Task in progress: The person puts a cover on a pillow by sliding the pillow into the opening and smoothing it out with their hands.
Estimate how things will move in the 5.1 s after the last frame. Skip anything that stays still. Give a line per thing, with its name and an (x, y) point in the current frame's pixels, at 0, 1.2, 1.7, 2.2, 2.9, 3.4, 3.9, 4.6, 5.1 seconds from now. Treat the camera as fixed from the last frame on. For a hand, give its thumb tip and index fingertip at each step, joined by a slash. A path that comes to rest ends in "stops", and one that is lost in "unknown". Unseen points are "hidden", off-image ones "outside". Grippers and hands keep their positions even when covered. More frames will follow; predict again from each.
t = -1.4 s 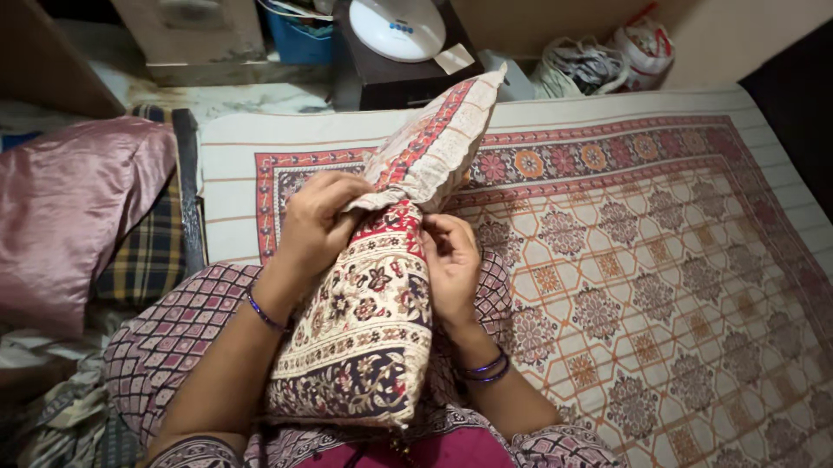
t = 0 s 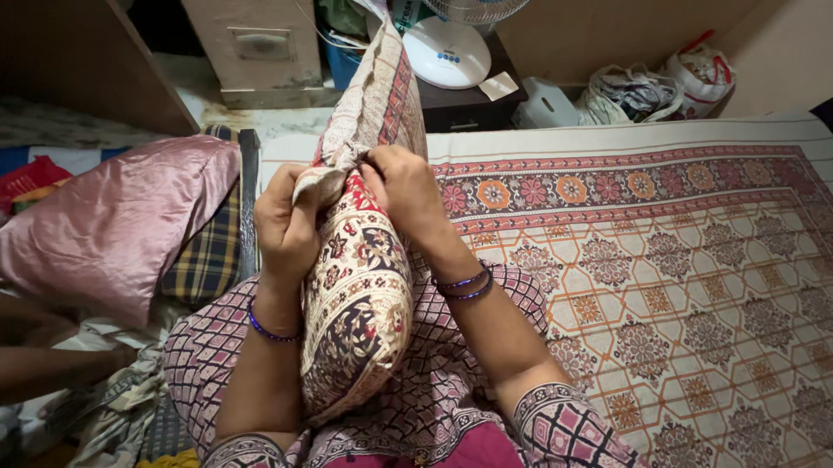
cream pillow cover with red and orange pattern: (375, 110) (358, 162) (342, 176) (316, 191) (304, 201) (301, 192) (288, 194) (274, 140) (409, 159)
dark floral patterned pillow: (358, 292) (333, 345) (311, 362) (298, 377) (302, 383) (287, 375) (293, 382) (278, 323) (383, 314)
left hand: (310, 181)/(324, 183) (310, 281)/(302, 273) (287, 297)/(274, 278) (267, 336)/(272, 314) (296, 359)/(276, 341) (249, 310)/(240, 295) (235, 296)/(212, 288) (199, 247)/(183, 232) (349, 260)/(365, 215)
right hand: (361, 166)/(365, 160) (358, 335)/(347, 264) (341, 331)/(354, 298) (341, 344)/(352, 319) (339, 333)/(341, 318) (304, 337)/(301, 275) (326, 322)/(295, 261) (268, 224)/(275, 202) (525, 188)/(556, 187)

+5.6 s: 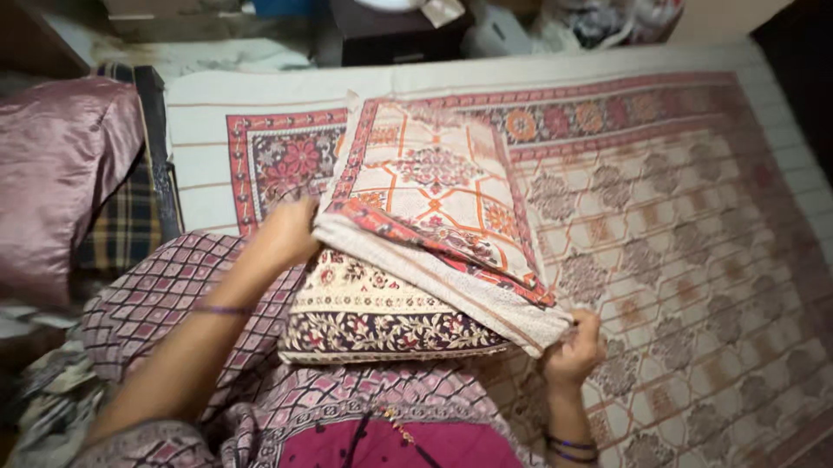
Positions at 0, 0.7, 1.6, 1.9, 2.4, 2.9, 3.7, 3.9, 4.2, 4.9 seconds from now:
cream pillow cover with red and orange pattern: (432, 202) (378, 182) (371, 163) (397, 160) (428, 163) (460, 157) (483, 162) (480, 170) (479, 169) (501, 199)
dark floral patterned pillow: (384, 312) (391, 332) (438, 304) (470, 317) (505, 331) (549, 331) (562, 338) (558, 347) (541, 351) (525, 336)
left hand: (329, 230)/(314, 215) (368, 249)/(357, 231) (387, 239)/(379, 202) (421, 242)/(405, 211) (465, 249)/(455, 210) (515, 255)/(522, 232) (529, 276)/(542, 263) (526, 286)/(542, 275) (530, 296)/(552, 289) (512, 316)/(510, 285)
right hand: (557, 319)/(571, 312) (372, 276)/(377, 244) (398, 213)/(418, 206) (429, 215)/(444, 208) (493, 319)/(482, 231) (553, 272)/(555, 251) (551, 377)/(588, 288) (573, 417)/(572, 302) (536, 399)/(565, 327) (530, 371)/(551, 320)

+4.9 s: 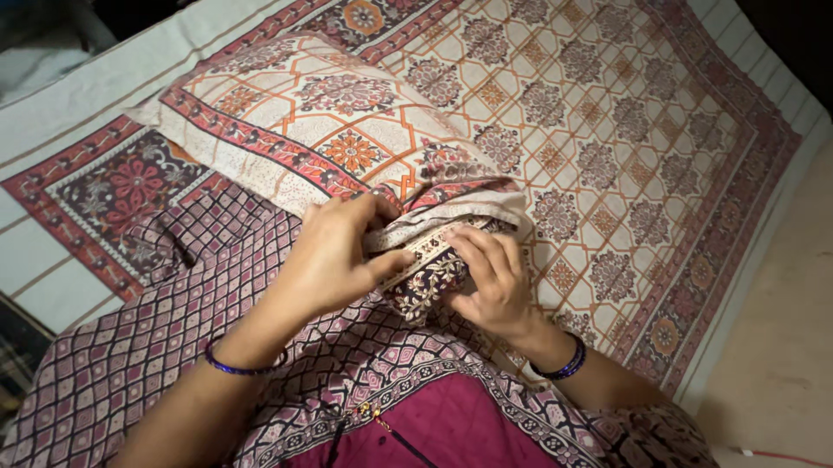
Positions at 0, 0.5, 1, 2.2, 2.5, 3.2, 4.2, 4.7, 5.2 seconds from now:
cream pillow cover with red and orange pattern: (332, 130) (333, 134) (334, 126) (348, 109) (377, 108) (386, 128) (345, 133) (274, 135) (198, 134)
dark floral patterned pillow: (429, 266) (417, 270) (414, 263) (419, 246) (403, 223) (393, 233) (395, 219) (398, 189) (332, 219)
left hand: (403, 261)/(388, 227) (388, 213)/(371, 219) (395, 216)/(375, 231) (369, 170)/(378, 133) (317, 151)/(313, 135) (325, 145)/(319, 140) (356, 210)/(366, 189) (313, 183)/(316, 159) (267, 214)/(244, 183)
right hand: (455, 287)/(449, 235) (449, 284)/(442, 242) (448, 284)/(439, 244) (422, 279)/(433, 246) (401, 267)/(426, 231) (390, 271)/(415, 239) (379, 216)/(410, 188) (324, 162)/(388, 116) (364, 207)/(397, 137)

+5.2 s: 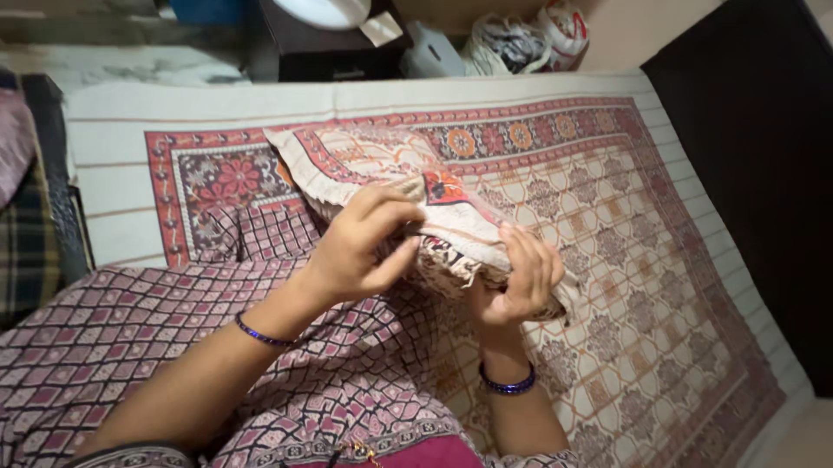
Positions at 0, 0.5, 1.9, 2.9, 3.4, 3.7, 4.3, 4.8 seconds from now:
cream pillow cover with red and orange pattern: (397, 179) (400, 192) (393, 204) (385, 211) (382, 230) (367, 215) (367, 212) (368, 219)
dark floral patterned pillow: (449, 264) (447, 273) (432, 285) (450, 303) (389, 372) (421, 345) stops
left hand: (411, 242)/(414, 217) (415, 233)/(419, 214) (411, 223)/(413, 215) (397, 176)/(399, 172) (366, 219)/(361, 226) (362, 307)/(362, 301) (369, 254)/(368, 255) (354, 262)/(358, 260)
right hand: (472, 266)/(509, 230) (461, 275)/(500, 245) (458, 291)/(492, 268) (460, 207)/(463, 215) (384, 353)/(369, 316) (407, 270)/(404, 274) (420, 255)/(405, 268) (430, 277)/(429, 272)

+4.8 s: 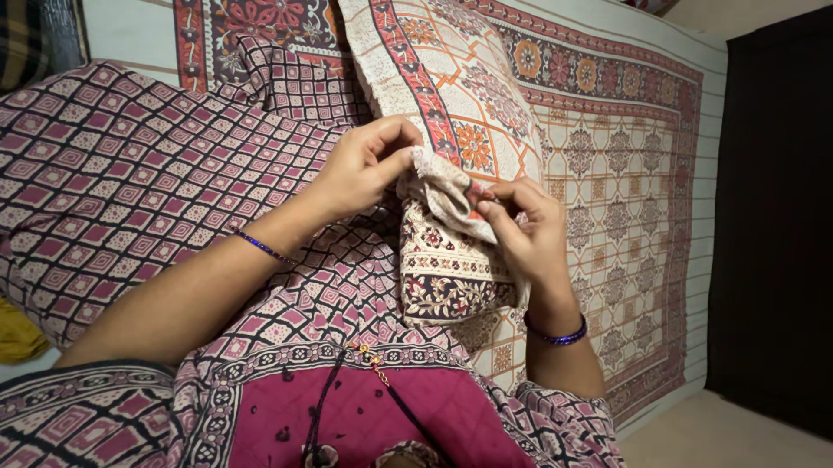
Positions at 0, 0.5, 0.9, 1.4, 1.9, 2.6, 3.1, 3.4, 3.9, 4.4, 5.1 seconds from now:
cream pillow cover with red and orange pattern: (449, 110) (443, 110) (443, 99) (435, 98) (431, 99) (425, 97) (429, 121) (448, 136) (473, 136) (487, 178) (552, 165)
dark floral patterned pillow: (449, 266) (452, 266) (466, 253) (472, 248) (466, 256) (435, 262) (432, 269) (419, 280) hidden hidden (522, 226)
left hand: (416, 156)/(420, 155) (422, 188)/(429, 165) (414, 196)/(409, 181) (415, 177)/(420, 170) (391, 167)/(403, 173) (401, 205)/(403, 146) (407, 216)/(419, 196) (411, 226)/(430, 215) (403, 276)/(410, 232) (413, 246)/(444, 238) (522, 130)/(534, 121)
right hand: (486, 205)/(487, 198) (531, 150)/(533, 149) (545, 114)/(545, 115) (536, 119)/(533, 117) (515, 135)/(512, 141) (455, 220)/(463, 201) (467, 244)/(471, 243) (419, 308)/(451, 263) (495, 248)/(500, 256) (465, 325)/(482, 332) (526, 247)/(583, 244)

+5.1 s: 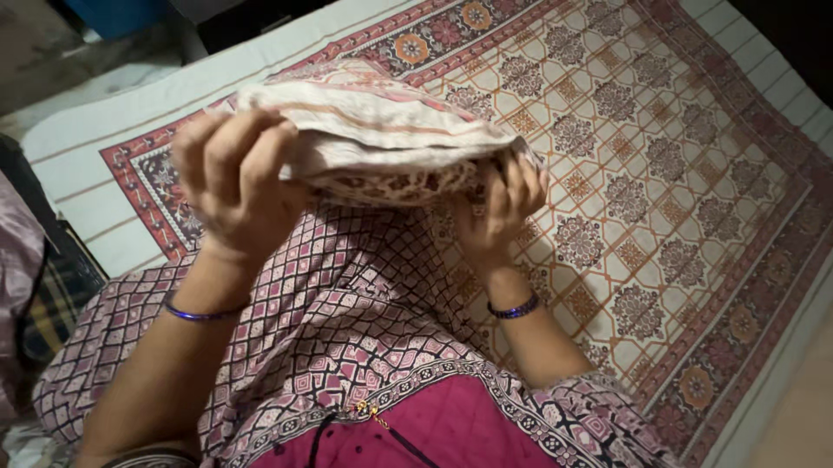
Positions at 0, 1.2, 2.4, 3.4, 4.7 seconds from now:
cream pillow cover with red and orange pattern: (377, 124) (350, 75) (344, 77) (326, 56) (326, 112)
dark floral patterned pillow: (397, 186) (362, 137) (358, 150) (343, 131) hidden
left hand: (294, 126)/(278, 118) (225, 93)/(214, 71) (187, 82)/(165, 55) (292, 166)/(271, 167) (209, 194)/(185, 192)
right hand: (449, 195)/(493, 157) (479, 91)/(470, 81) (514, 109)/(513, 98) (463, 76)/(501, 50) (449, 153)/(463, 141)

